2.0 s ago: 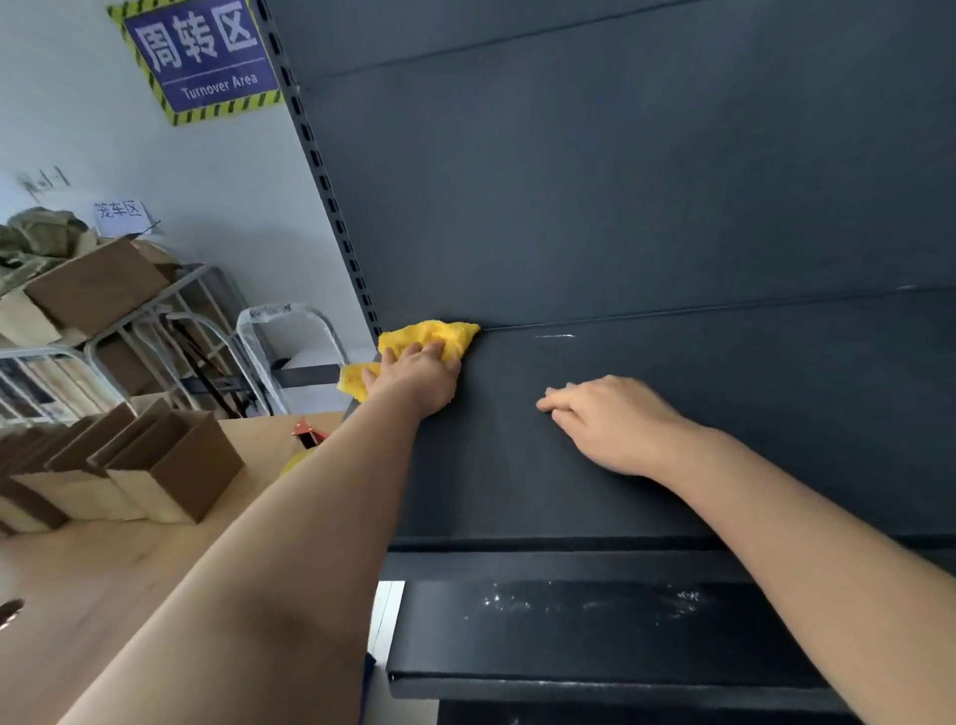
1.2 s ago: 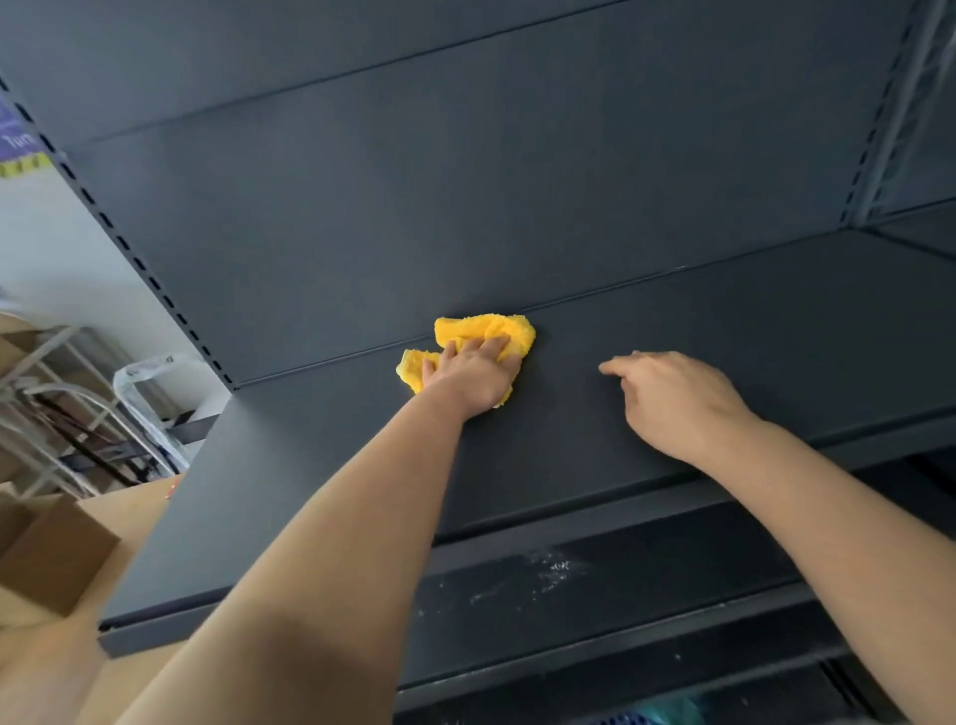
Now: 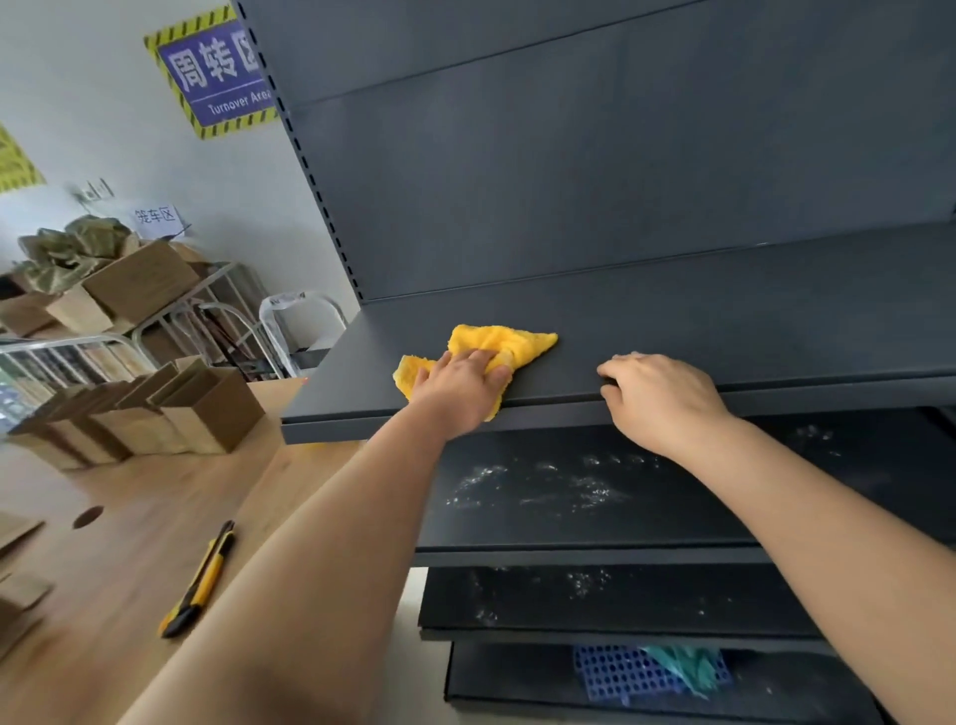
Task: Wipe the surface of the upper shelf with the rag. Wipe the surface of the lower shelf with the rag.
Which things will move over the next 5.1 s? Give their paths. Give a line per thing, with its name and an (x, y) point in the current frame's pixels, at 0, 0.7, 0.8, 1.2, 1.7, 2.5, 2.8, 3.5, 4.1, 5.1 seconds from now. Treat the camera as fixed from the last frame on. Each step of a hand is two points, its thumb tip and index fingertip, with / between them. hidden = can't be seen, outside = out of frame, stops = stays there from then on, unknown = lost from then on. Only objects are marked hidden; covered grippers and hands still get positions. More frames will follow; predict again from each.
yellow rag: (478, 351) (411, 416) (424, 447) (464, 562) (434, 496) (425, 458) (435, 453) (524, 477) (452, 470) (538, 433)
left hand: (504, 362)/(491, 351) (427, 453)/(426, 426) (433, 486)/(434, 460) (451, 551)/(451, 550) (459, 504)/(438, 480) (453, 469)/(450, 449) (466, 459)/(461, 442) (554, 498)/(554, 470) (482, 484)/(472, 461) (573, 447)/(561, 423)
right hand: (608, 375)/(606, 377) (511, 456)/(504, 424) (504, 475)/(498, 443) (524, 550)/(518, 523) (514, 529)/(507, 510) (515, 509)/(501, 493) (523, 507)/(511, 484) (589, 524)/(578, 494) (520, 513)/(527, 496) (652, 506)/(650, 487)

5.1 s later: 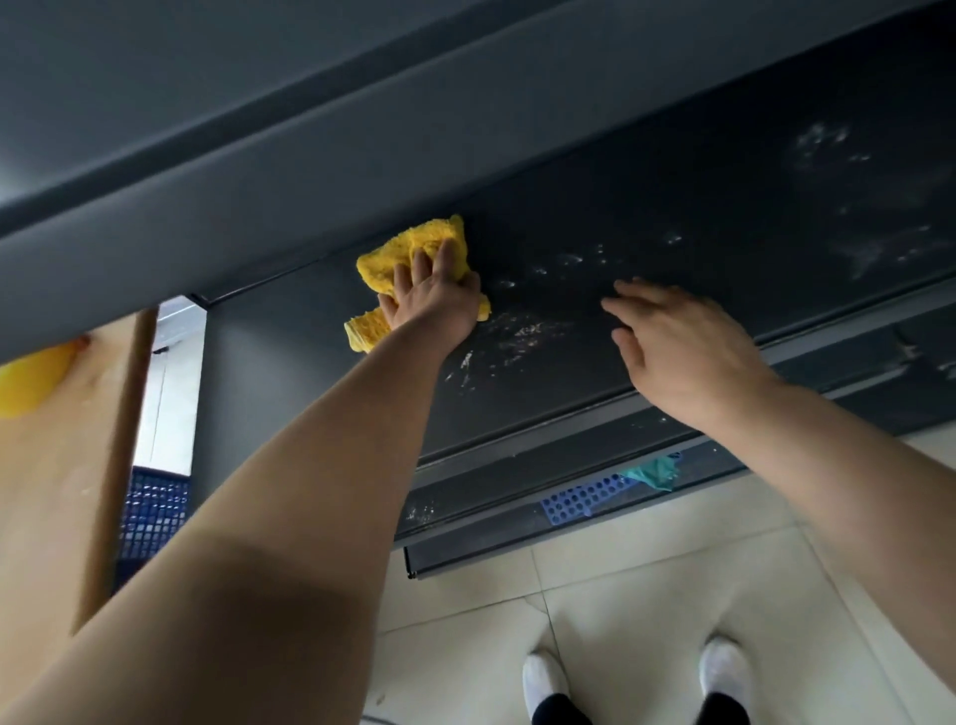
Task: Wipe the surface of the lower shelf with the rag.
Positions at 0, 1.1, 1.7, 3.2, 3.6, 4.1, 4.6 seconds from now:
yellow rag: (409, 265) (459, 325) (268, 404) (610, 304) (523, 337) (534, 305) (683, 256)
left hand: (470, 270)/(442, 236) (514, 342)/(490, 301) (319, 411)/(299, 374) (589, 318)/(621, 282) (516, 323)/(501, 281) (583, 315)/(539, 286) (745, 254)/(683, 230)
right hand: (618, 329)/(605, 298) (592, 385)/(574, 352) (401, 449)/(400, 425) (717, 370)/(683, 342) (655, 373)/(628, 344) (762, 326)/(733, 280) (895, 297)/(840, 254)

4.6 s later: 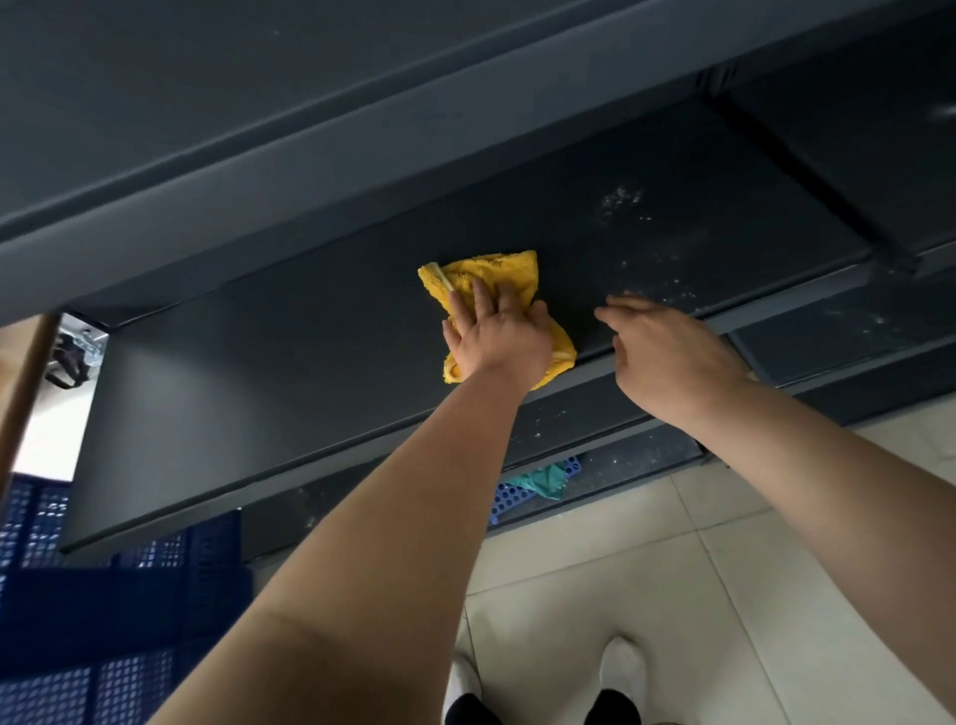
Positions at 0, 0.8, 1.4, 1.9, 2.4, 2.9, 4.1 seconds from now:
yellow rag: (493, 299) (464, 267) (482, 236) (620, 189) (734, 170) (674, 228) (649, 261)
left hand: (533, 300)/(499, 276) (382, 327)/(380, 275) (451, 288)/(440, 261) (533, 265)/(519, 217) (524, 259)/(514, 216) (439, 309)/(436, 272) (526, 334)/(525, 286)
right hand: (625, 340)/(596, 303) (435, 305)/(450, 255) (461, 253)/(470, 209) (602, 187)/(614, 149) (711, 194)/(723, 158) (648, 255)/(660, 217) (633, 300)/(637, 261)

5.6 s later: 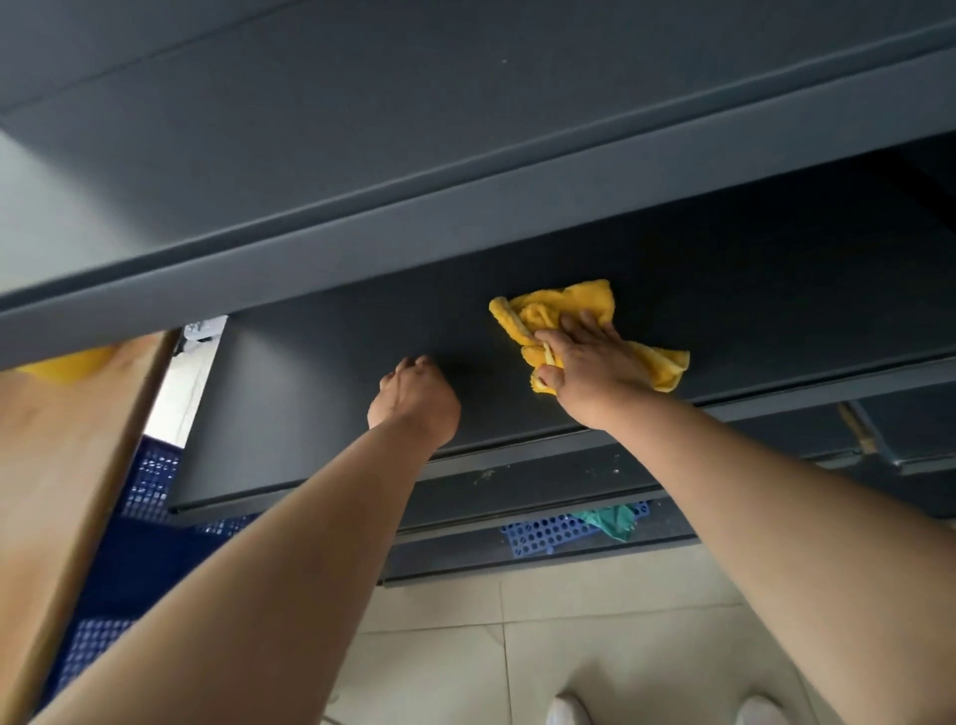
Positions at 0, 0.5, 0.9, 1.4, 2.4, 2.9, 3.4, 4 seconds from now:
yellow rag: (568, 326) (557, 393) (906, 374) outside outside outside outside outside
left hand: (422, 398)/(424, 364) (444, 392)/(439, 359) (704, 367)/(713, 345) outside outside outside outside outside
right hand: (536, 359)/(535, 323) (557, 440)/(534, 398) (910, 433)/(880, 368) outside outside outside outside outside

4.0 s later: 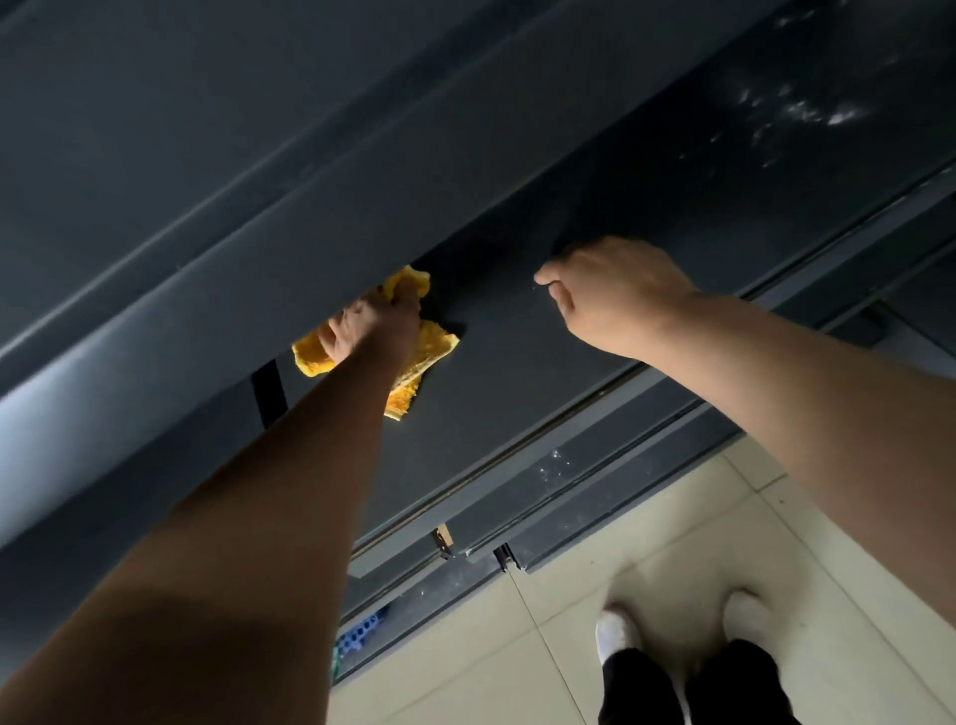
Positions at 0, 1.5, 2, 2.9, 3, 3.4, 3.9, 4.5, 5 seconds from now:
yellow rag: (391, 341) (476, 312) (332, 451) (648, 241) (682, 215) (698, 167) (720, 135) (765, 73) outside
left hand: (402, 280)/(355, 267) (530, 305)/(485, 275) (376, 431)/(333, 407) (727, 222)/(655, 200) (765, 195)/(687, 176) (782, 132)/(714, 122) (766, 71)/(699, 75) (814, 14)/(756, 0) outside
right hand: (563, 277)/(534, 273) (641, 299)/(592, 287) (511, 406)/(504, 377) (887, 205)/(839, 191) (936, 172)/(888, 161) outside/(935, 95) outside/(913, 84) outside outside

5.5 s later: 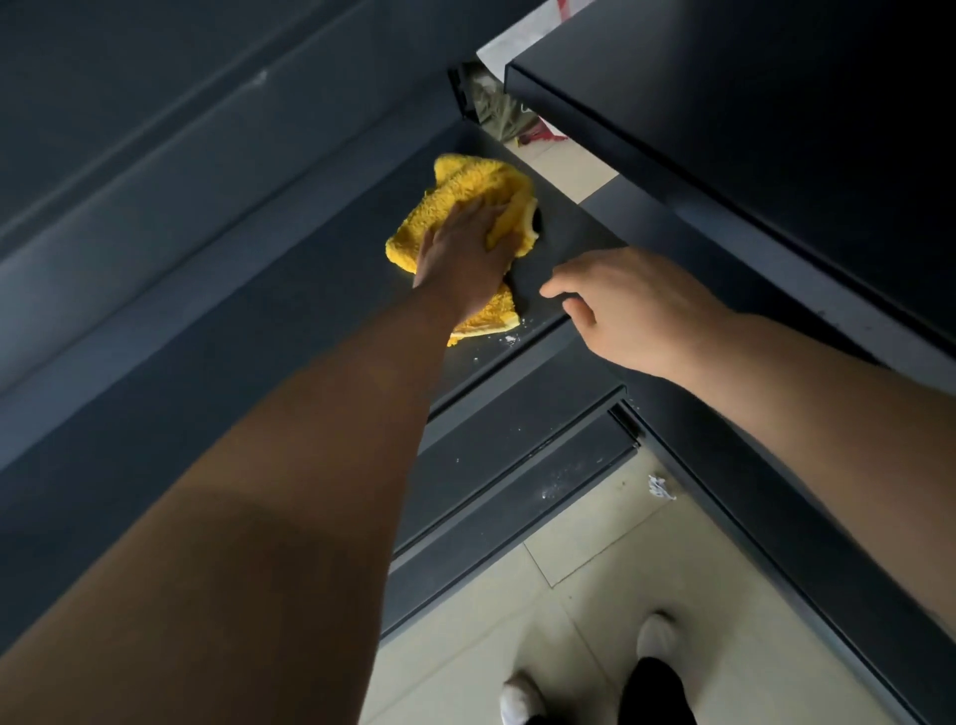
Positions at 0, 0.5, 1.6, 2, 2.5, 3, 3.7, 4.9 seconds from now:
yellow rag: (466, 221) (375, 327) (315, 388) (499, 270) (525, 278) (396, 322) (492, 211) (193, 497)
left hand: (514, 226)/(496, 191) (427, 335)/(405, 293) (210, 436)/(226, 382) (350, 364)/(370, 301) (362, 352)/(372, 309) (275, 399)/(278, 353) (358, 321)/(370, 297) outside/(3, 664)
right hand: (567, 294)/(541, 278) (491, 367)/(455, 336) (307, 430)/(310, 402) (504, 300)/(491, 274) (558, 323)/(518, 288) (379, 355)/(387, 320) (483, 234)/(466, 202) (202, 541)/(181, 504)

